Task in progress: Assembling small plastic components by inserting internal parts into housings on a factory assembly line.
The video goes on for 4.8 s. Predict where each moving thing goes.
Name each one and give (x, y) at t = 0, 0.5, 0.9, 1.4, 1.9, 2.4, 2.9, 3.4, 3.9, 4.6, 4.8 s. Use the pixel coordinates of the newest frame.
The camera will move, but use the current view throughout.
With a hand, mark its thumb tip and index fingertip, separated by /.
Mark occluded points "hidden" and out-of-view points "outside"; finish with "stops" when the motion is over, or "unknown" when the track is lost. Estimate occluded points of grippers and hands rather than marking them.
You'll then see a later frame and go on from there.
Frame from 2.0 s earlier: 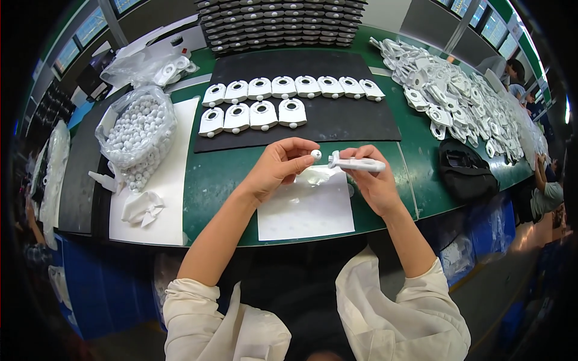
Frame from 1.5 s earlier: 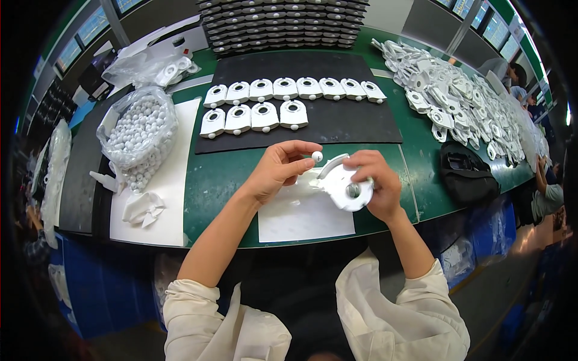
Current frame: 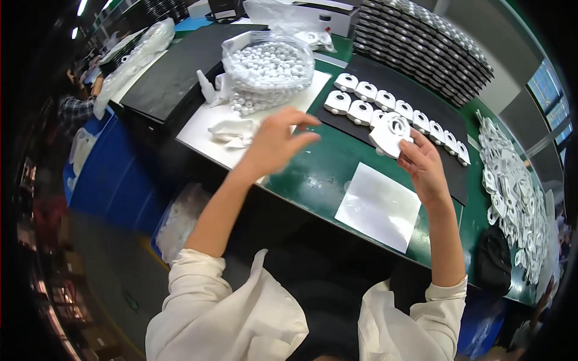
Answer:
white plastic housing with round hole: (390, 134) (311, 130) (299, 134) (338, 131) (430, 153) (421, 146) stops
crumpled white cloth: (233, 134) (240, 125) (280, 158) (236, 129) (234, 117) (223, 120) stops
small white plastic ball: (380, 152) (304, 143) (319, 146) (341, 151) (430, 166) (421, 158) stops
left hand: (312, 140)/(313, 123) (258, 135)/(256, 133) (289, 147)/(288, 142) (229, 107)/(227, 104) (229, 114)/(228, 110) (340, 120)/(341, 115) (357, 123)/(359, 121) (347, 119)/(349, 117) (339, 121)/(341, 120) (349, 122)/(350, 122) (356, 124)/(358, 124)
right hand: (402, 142)/(398, 130) (322, 128)/(319, 123) (306, 131)/(307, 126) (350, 132)/(341, 121) (434, 151)/(435, 144) (493, 189)/(505, 187) (512, 196)/(513, 208) (509, 178)/(519, 187) (513, 160)/(523, 172) (504, 177)/(504, 182) (506, 172)/(512, 173)

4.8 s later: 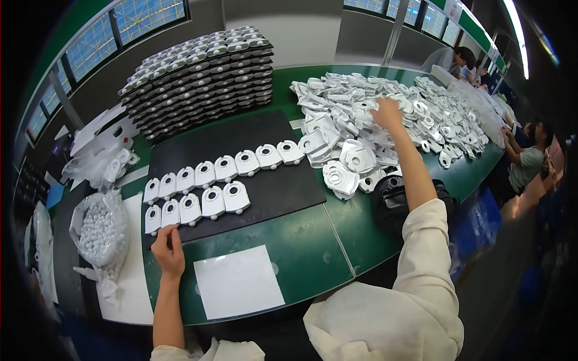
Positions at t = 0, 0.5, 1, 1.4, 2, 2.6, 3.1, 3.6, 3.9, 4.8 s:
white plastic housing with round hole: hidden hidden (308, 223) (311, 236) (237, 263) (240, 264) (252, 256) (245, 275) (242, 272) (247, 244)
small white plastic ball: hidden hidden (179, 230) (194, 236) (203, 242) (207, 243) (212, 244) (219, 253) (219, 253) (227, 256)
left hand: (174, 229)/(175, 227) (177, 226)/(179, 224) (183, 227)/(185, 220) (199, 228)/(199, 212) (210, 231)/(218, 222) (213, 235)/(219, 225) (219, 238)/(224, 229) (229, 252)/(230, 237) (228, 250)/(230, 235) (236, 257)/(235, 243)
right hand: (368, 111)/(376, 105) (340, 144)/(336, 129) (332, 212)/(333, 209) (328, 226)/(324, 207) (262, 253)/(259, 248) (261, 253)/(259, 249) (266, 248)/(263, 243) (274, 261)/(272, 265) (264, 256)/(264, 253) (261, 237)/(257, 224)

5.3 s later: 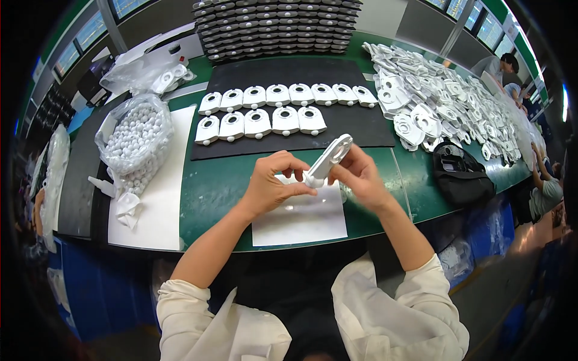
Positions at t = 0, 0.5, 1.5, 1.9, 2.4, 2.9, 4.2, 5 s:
white plastic housing with round hole: (329, 160) (337, 119) (333, 119) stops
white plastic housing with round hole: hidden hidden (407, 138) (395, 152) (395, 151) (318, 172) (349, 164) (351, 152)
small white plastic ball: (312, 183) (342, 131) stops
handful of small white balls: hidden hidden hidden hidden (121, 110) (281, 156) (293, 156) (300, 165)
left hand: (313, 191)/(307, 173) (283, 141)/(291, 144) (141, 128)/(133, 127) (143, 125)/(140, 124) (113, 107)/(118, 100) (288, 125)/(299, 133) (304, 158)/(306, 147) (314, 170)/(314, 160)
right hand: (332, 166)/(327, 151) (343, 116)/(343, 111) (418, 143)/(420, 140) (407, 153)/(407, 148) (406, 153)/(406, 145) (331, 174)/(328, 168) (350, 167)/(348, 162) (351, 161)/(350, 149)

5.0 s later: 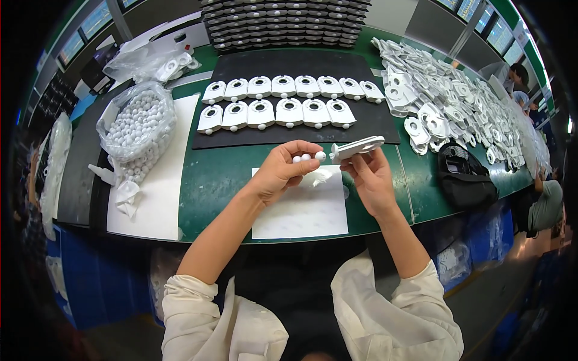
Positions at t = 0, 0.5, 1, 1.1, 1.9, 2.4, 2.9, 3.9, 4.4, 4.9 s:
white plastic housing with round hole: (357, 148) (348, 151) (354, 107) (373, 102) (362, 114) stops
white plastic housing with round hole: hidden hidden hidden hidden (416, 133) (350, 156) (315, 174) (357, 163) (343, 178) (352, 148)
handful of small white balls: (304, 158) (303, 163) (289, 156) (286, 154) (284, 152) (290, 145) (289, 147) (306, 149) (306, 153) (306, 159)
left hand: (318, 164)/(319, 153) (323, 173)/(315, 164) (302, 144)/(299, 155) (288, 129)/(293, 143) (286, 126)/(298, 136) (295, 134)/(299, 127) (293, 131)/(298, 134) (307, 146)/(312, 142) (313, 155)/(317, 144) (317, 157)/(319, 153)
right hand: (356, 157)/(356, 144) (349, 158)/(346, 144) (368, 113)/(368, 99) (380, 105)/(383, 96) (413, 139)/(424, 138) (364, 162)/(358, 154) (328, 177)/(325, 173) (354, 165)/(353, 157) (358, 183)/(357, 184) (350, 154)/(347, 142)

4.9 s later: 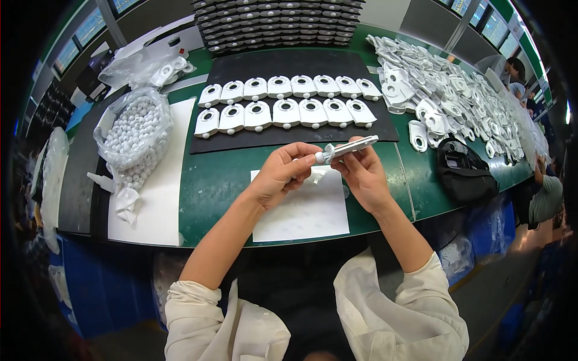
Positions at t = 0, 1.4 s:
white plastic housing with round hole: (350, 147) (375, 114)
left hand: (315, 158)/(318, 153) (119, 127)/(120, 127)
right hand: (349, 154)/(346, 142) (386, 109)/(385, 106)

